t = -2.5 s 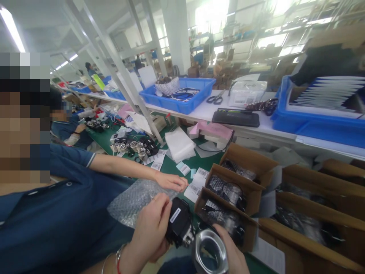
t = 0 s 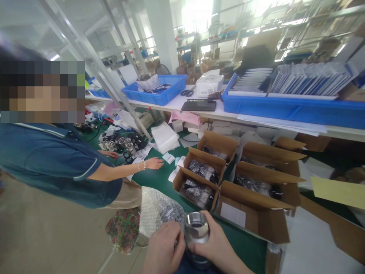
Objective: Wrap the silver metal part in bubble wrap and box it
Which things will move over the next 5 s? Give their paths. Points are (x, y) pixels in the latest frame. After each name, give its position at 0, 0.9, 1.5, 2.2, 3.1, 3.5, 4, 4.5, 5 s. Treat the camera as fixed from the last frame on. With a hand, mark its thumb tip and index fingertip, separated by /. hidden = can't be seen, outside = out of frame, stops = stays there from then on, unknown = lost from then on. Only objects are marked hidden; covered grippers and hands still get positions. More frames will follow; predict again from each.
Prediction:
silver metal valve with black actuator and cable: (195, 231) (194, 223) (191, 218) (189, 236) (188, 240) (189, 240) (214, 237) (213, 239) (210, 243)
clear bubble wrap bag: (160, 211) (181, 206) (182, 210) (169, 233) (169, 235) (172, 234) (192, 217) (209, 214) (210, 211)
left hand: (178, 232)/(179, 244) (191, 239)/(198, 227) (197, 254)/(196, 267) (184, 225)/(182, 223) (180, 222)/(181, 223) (188, 214)/(181, 219) (211, 231)/(205, 230) (216, 242)/(208, 217) (209, 238)/(209, 222)
right hand: (191, 244)/(194, 223) (195, 221)/(200, 212) (199, 212)/(200, 209) (188, 261)/(191, 223) (188, 267)/(191, 223) (189, 266)/(192, 227) (213, 250)/(214, 227) (213, 266)/(217, 240) (247, 242)/(246, 254)

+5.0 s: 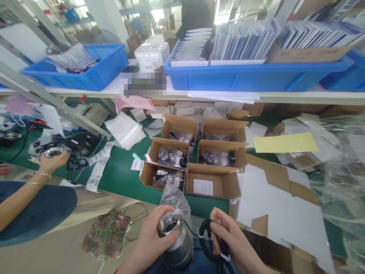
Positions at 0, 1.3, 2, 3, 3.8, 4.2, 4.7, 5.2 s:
silver metal valve with black actuator and cable: (176, 236) (181, 238) (182, 234) (184, 229) (189, 230) (189, 229) (189, 230) (176, 226)
clear bubble wrap bag: (175, 202) (177, 205) (178, 203) (183, 207) (186, 206) (186, 206) (186, 207) (178, 208)
left hand: (174, 232)/(175, 214) (183, 236)/(182, 215) (185, 233)/(184, 216) (182, 225)/(185, 210) (188, 226)/(185, 212) (188, 227)/(186, 213) (188, 228)/(186, 214) (177, 221)/(175, 215)
right hand: (207, 220)/(209, 228) (192, 214)/(194, 218) (186, 223)/(190, 224) (202, 223)/(200, 226) (202, 216)/(200, 218) (200, 214)/(199, 218) (203, 215)/(202, 218) (184, 235)/(190, 226)

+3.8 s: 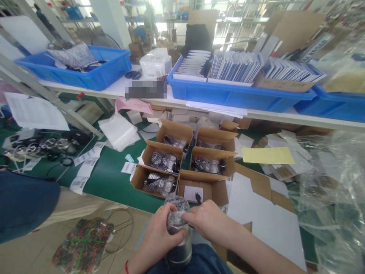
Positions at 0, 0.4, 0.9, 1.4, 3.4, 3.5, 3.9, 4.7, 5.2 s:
silver metal valve with black actuator and cable: (179, 234) (179, 234) (179, 235) (166, 232) hidden (194, 188) (194, 189) (196, 187) (199, 188)
clear bubble wrap bag: (177, 211) (177, 210) (177, 212) (169, 212) hidden (192, 189) (192, 190) (191, 185) (195, 185)
left hand: (178, 231)/(176, 217) (178, 232)/(177, 217) (179, 232)/(177, 219) (167, 226)/(166, 219) (182, 217)/(189, 198) (182, 216)/(190, 200) (182, 214)/(187, 202) (205, 203)/(215, 185) (196, 199)/(208, 188)
right hand: (192, 221)/(190, 223) (191, 219)/(189, 223) (193, 220)/(192, 223) (173, 240)/(179, 232) unknown

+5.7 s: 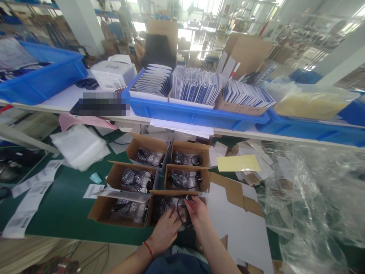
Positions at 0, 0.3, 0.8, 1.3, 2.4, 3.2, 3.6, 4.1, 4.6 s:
silver metal valve with black actuator and cable: (170, 211) (176, 213) (178, 215) (174, 215) (174, 213) (170, 214) stops
clear bubble wrap bag: (166, 209) (174, 212) (177, 216) (170, 214) (172, 213) (168, 214) stops
left hand: (177, 230)/(184, 218) (173, 220)/(180, 208) (176, 218)/(178, 220) (177, 231)/(183, 233) (162, 217)/(167, 207) (165, 238)/(169, 238) (165, 236)/(169, 238) (166, 239)/(169, 238) (164, 236)/(166, 236)
right hand: (192, 197)/(194, 198) (191, 206)/(193, 205) (196, 205)/(197, 205) (189, 223)/(191, 219) (186, 222)/(179, 210) (182, 218)/(184, 207) (180, 216)/(181, 216) (177, 213)/(180, 215) (185, 218)/(180, 213)

